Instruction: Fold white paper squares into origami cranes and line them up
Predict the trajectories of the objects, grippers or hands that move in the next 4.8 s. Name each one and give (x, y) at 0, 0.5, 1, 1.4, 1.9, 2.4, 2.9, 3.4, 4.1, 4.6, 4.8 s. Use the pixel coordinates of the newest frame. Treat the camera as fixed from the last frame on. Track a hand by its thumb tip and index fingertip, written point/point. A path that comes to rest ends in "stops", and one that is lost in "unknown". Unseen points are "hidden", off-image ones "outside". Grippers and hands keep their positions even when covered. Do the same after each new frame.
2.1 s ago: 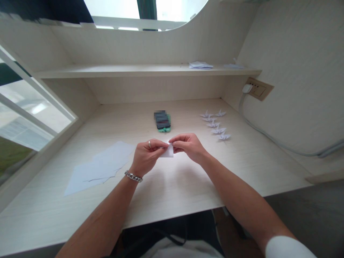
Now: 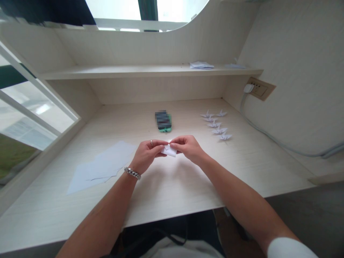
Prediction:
right hand: (169, 146)/(169, 145) (169, 146)/(169, 145) (169, 145)/(170, 143) (173, 139)/(174, 137) (170, 146)/(170, 147) (171, 145)/(169, 145) (173, 144)/(171, 145) (169, 144)/(172, 150) stops

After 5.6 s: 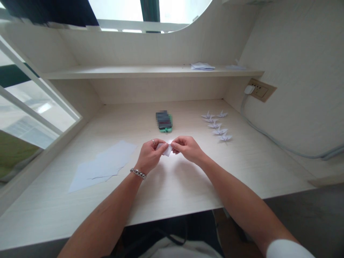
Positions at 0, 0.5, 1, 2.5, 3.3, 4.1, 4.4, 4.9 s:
folded white origami paper: (167, 149) (167, 149) (167, 148) (168, 147) (187, 138) (177, 151) (171, 146) (172, 147)
right hand: (170, 145)/(171, 148) (172, 144)/(173, 146) (173, 144)/(173, 147) (171, 143)/(172, 145) (188, 131)/(189, 133) (177, 144)/(178, 146) (170, 145)/(171, 146) (170, 149)/(171, 148)

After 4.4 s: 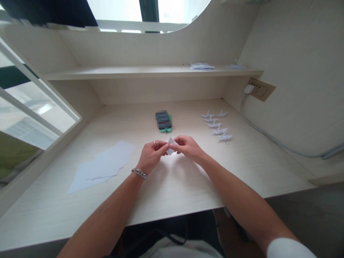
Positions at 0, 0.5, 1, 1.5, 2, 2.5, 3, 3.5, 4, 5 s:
folded white origami paper: (171, 146) (172, 147) (172, 148) (173, 151) (172, 151) (172, 151) (172, 151) (171, 152) (173, 154) (171, 151)
left hand: (171, 145)/(170, 147) (171, 145)/(166, 145) (171, 147)/(166, 146) (171, 149)/(169, 148) (170, 149)/(168, 148) (171, 149)/(168, 148) (170, 149)/(167, 147) (167, 149)/(165, 148) (171, 153)/(170, 150) (170, 149)/(168, 143)

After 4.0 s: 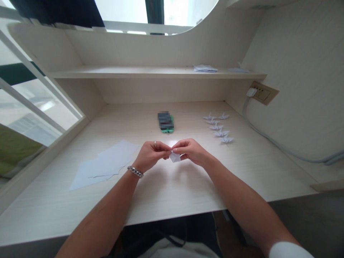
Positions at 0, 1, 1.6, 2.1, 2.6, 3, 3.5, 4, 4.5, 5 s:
folded white origami paper: (175, 155) (173, 152) (173, 151) (172, 151) (171, 149) (172, 149) (172, 150) (171, 152) (171, 150) (170, 149)
left hand: (172, 153)/(172, 151) (172, 149)/(170, 143) (168, 144)/(169, 139) (170, 148)/(168, 141) (169, 148)/(166, 140) (169, 147)/(166, 141) (170, 144)/(169, 141) (173, 146)/(170, 149) (173, 146)/(171, 146) (173, 146)/(171, 146)
right hand: (172, 152)/(171, 151) (170, 150)/(171, 149) (170, 150)/(173, 148) (169, 151)/(171, 150) (171, 149)/(172, 151) (171, 149)/(172, 151) (169, 148)/(172, 146) stops

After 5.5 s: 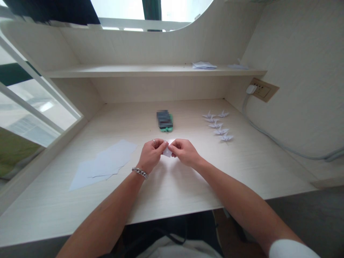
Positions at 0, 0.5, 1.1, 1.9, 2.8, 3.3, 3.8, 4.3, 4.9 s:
folded white origami paper: (168, 150) (164, 147) (169, 152) (171, 154) (162, 146) (173, 144) stops
left hand: (170, 142)/(167, 148) (166, 140)/(163, 144) (169, 142)/(167, 146) (170, 144)/(168, 148) (159, 136)/(159, 141) (170, 144)/(169, 148) (171, 147)/(170, 152) (170, 148)/(170, 152) (170, 149)/(169, 153)
right hand: (167, 146)/(171, 151) (169, 144)/(171, 149) (168, 147)/(169, 151) (171, 147)/(173, 150) (172, 149)/(170, 150) (173, 140)/(174, 142) stops

